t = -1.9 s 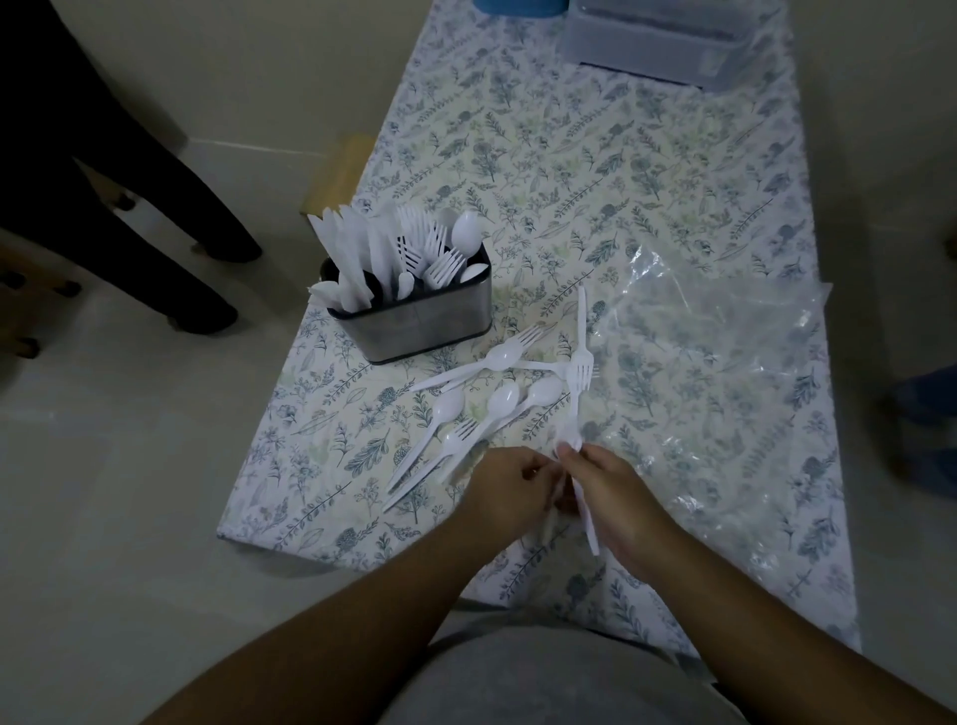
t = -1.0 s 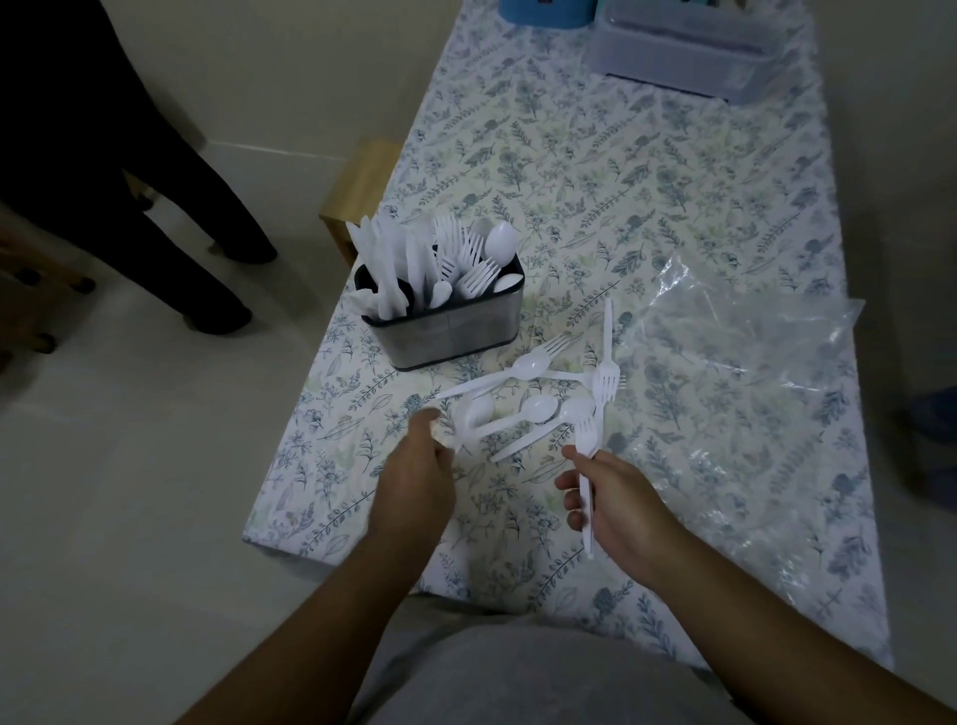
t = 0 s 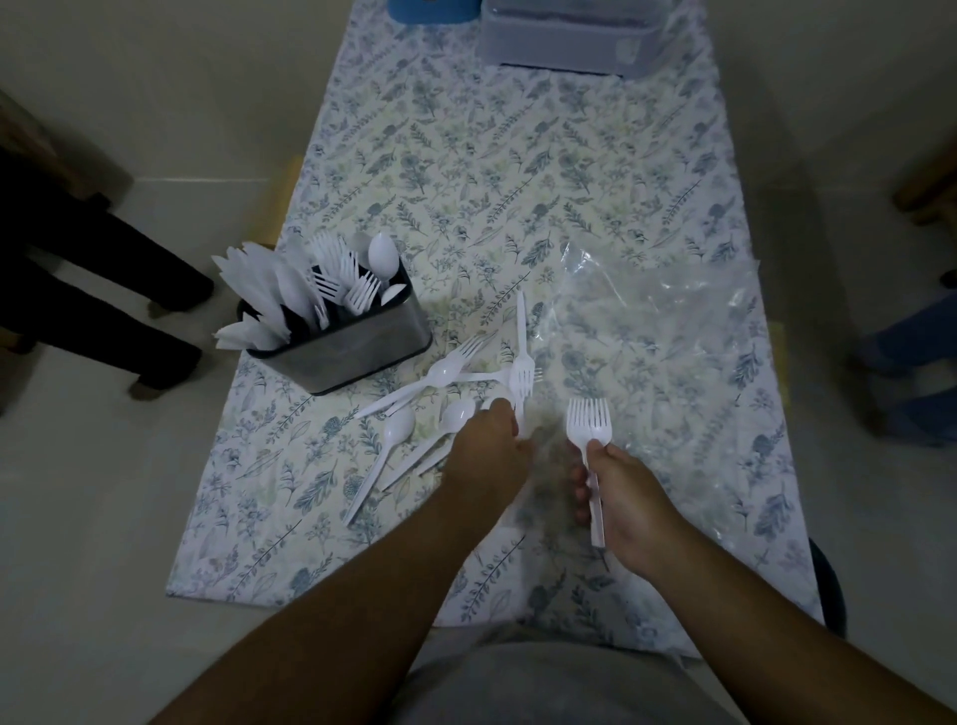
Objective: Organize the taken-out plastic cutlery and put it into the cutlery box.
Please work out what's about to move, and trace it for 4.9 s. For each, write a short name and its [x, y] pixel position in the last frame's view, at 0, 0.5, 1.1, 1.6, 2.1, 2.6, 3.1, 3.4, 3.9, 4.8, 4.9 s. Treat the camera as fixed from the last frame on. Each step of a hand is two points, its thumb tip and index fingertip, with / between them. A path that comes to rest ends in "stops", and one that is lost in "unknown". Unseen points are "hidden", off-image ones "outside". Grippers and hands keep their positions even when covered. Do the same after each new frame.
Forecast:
white plastic fork: [594, 466] [584, 462] [546, 454] [548, 438] [565, 392] [475, 455] [493, 462] [484, 436] [494, 473] [528, 419] [540, 426]
white plastic fork: [594, 466] [584, 463] [545, 454] [547, 438] [564, 390] [473, 455] [490, 462] [481, 436] [491, 473] [526, 418] [538, 425]
white plastic fork: [519, 411] [518, 413] [525, 449] [549, 439] [565, 392] [476, 455] [494, 462] [485, 436] [494, 474] [530, 419] [541, 427]
white plastic fork: [522, 336] [522, 336] [522, 336] [522, 336] [548, 361] [475, 451] [494, 463] [493, 437] [501, 476] [535, 421] [546, 428]
white plastic fork: [438, 375] [438, 375] [438, 375] [438, 375] [438, 375] [438, 375] [438, 375] [438, 375] [437, 372] [526, 414] [545, 428]
left hand: [526, 436]/[513, 434] [524, 446]/[508, 438] [510, 486]/[538, 470] [498, 390]/[490, 390] [479, 371]/[482, 375] [429, 400]/[451, 435] [467, 441]/[479, 451] [460, 436]/[486, 416] [398, 382]/[400, 381] [499, 416]/[511, 421] [510, 422]/[521, 424]
right hand: [589, 449]/[564, 455] [565, 450]/[560, 456] [530, 440]/[505, 443] [536, 432]/[514, 443] [543, 388]/[553, 403] [467, 481]/[481, 491] [480, 464]/[463, 470] [470, 446]/[460, 462] [477, 466]/[465, 461] [516, 418]/[500, 406] [525, 426]/[507, 417]

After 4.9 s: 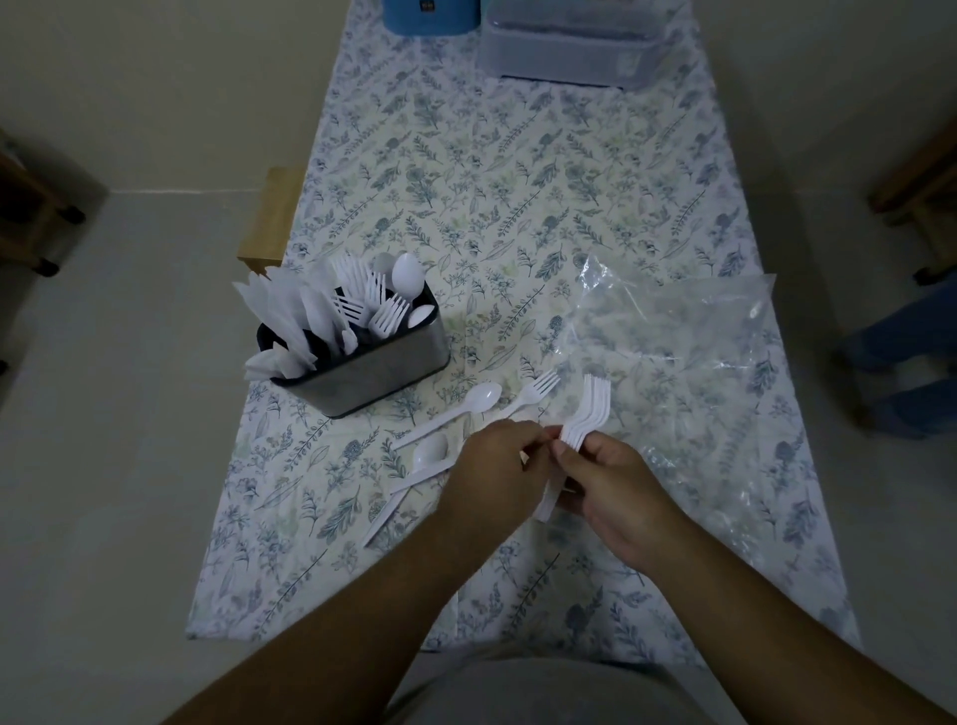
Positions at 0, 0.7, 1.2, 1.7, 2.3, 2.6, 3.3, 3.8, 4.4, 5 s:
white plastic fork: [573, 444] [587, 442] [502, 435] [375, 287] [362, 297] hidden hidden hidden hidden hidden
white plastic fork: [573, 444] [587, 442] [502, 435] [375, 287] [362, 297] hidden hidden hidden hidden hidden
white plastic fork: [573, 444] [587, 442] [502, 435] [375, 287] [362, 297] hidden hidden hidden hidden hidden
white plastic fork: [573, 444] [583, 442] [505, 431] [396, 287] [384, 298] hidden hidden hidden hidden hidden
white plastic fork: [516, 405] [557, 408] [497, 435] [375, 287] [362, 297] hidden hidden hidden hidden hidden
white plastic fork: [573, 444] [587, 442] [502, 434] [378, 287] [365, 297] hidden hidden hidden hidden hidden
white plastic spoon: [407, 487] [407, 487] [407, 487] [407, 487] [407, 487] [407, 487] [490, 487] [548, 493] [587, 517] [576, 531]
white plastic spoon: [426, 474] [426, 474] [426, 474] [426, 474] [426, 474] [426, 474] [533, 485] [565, 521] [588, 521] [575, 535]
white plastic spoon: [477, 461] [477, 461] [477, 461] [477, 461] [477, 461] [477, 461] [477, 461] [477, 461] [531, 483] [575, 535]
left hand: [543, 442]/[554, 442] [544, 417]/[559, 393] [506, 423]/[500, 420] [356, 292]/[353, 257] [334, 315]/[327, 269] [342, 369]/[342, 352] [497, 500]/[485, 503] [541, 485]/[546, 494] [526, 471]/[531, 472] [456, 437]/[441, 429]
right hand: [558, 445]/[538, 436] [569, 441]/[557, 446] [512, 431]/[491, 452] [367, 292]/[361, 290] [373, 319]/[378, 291] [409, 325]/[402, 277] [522, 473]/[513, 455] [550, 478]/[537, 469] [578, 469]/[563, 453] [553, 471]/[545, 479]

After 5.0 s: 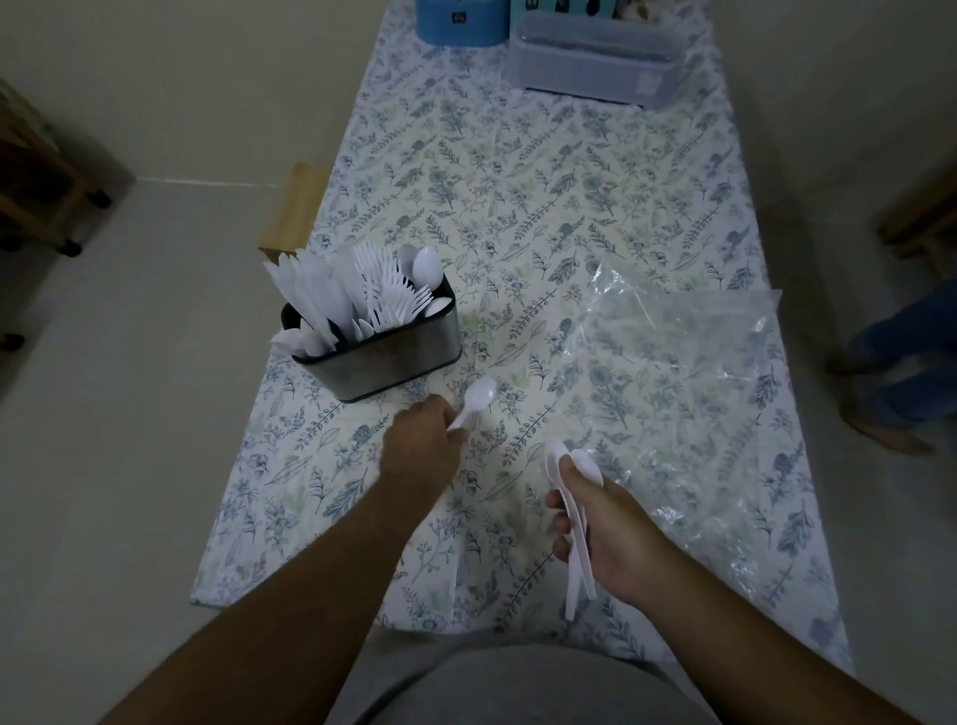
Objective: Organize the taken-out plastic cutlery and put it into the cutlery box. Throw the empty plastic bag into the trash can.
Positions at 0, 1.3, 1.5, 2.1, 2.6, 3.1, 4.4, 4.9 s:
white plastic spoon: [576, 523] [557, 535] [537, 534] [533, 499] [504, 411] [406, 188] hidden hidden
white plastic spoon: [576, 523] [557, 537] [537, 536] [532, 501] [503, 411] [409, 190] hidden hidden
white plastic spoon: [576, 523] [557, 535] [538, 533] [533, 499] [505, 411] [419, 199] hidden hidden
white plastic spoon: [461, 419] [511, 518] [525, 531] [533, 499] [506, 411] [419, 200] hidden hidden
clear plastic bag: [676, 423] [676, 423] [676, 423] [676, 423] [676, 423] [676, 423] [639, 482] [634, 484]
left hand: [464, 428]/[450, 420] [507, 446]/[506, 443] [533, 459]/[517, 454] [532, 490]/[536, 474] [506, 388]/[515, 368] [407, 182]/[426, 168] [615, 482]/[630, 358] [566, 398]/[549, 403]
right hand: [557, 465]/[548, 473] [540, 458]/[511, 484] [557, 438]/[493, 473] [546, 444]/[503, 462] [514, 389]/[500, 360] [428, 184]/[426, 144] [675, 488]/[704, 410] [734, 473]/[730, 477]

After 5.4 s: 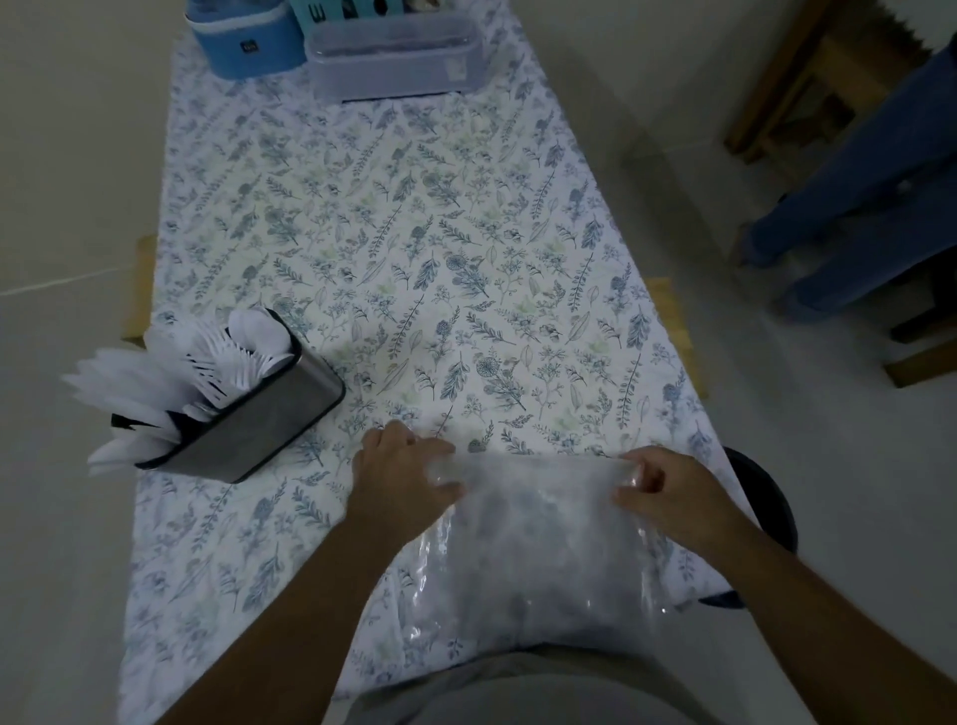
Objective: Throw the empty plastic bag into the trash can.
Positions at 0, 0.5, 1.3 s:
clear plastic bag: [535, 546] [730, 469] [774, 511]
left hand: [459, 481]/[451, 445] [697, 437]/[699, 402] [754, 488]/[739, 479]
right hand: [614, 499]/[618, 482] [808, 506]/[799, 467] [767, 527]/[768, 515]

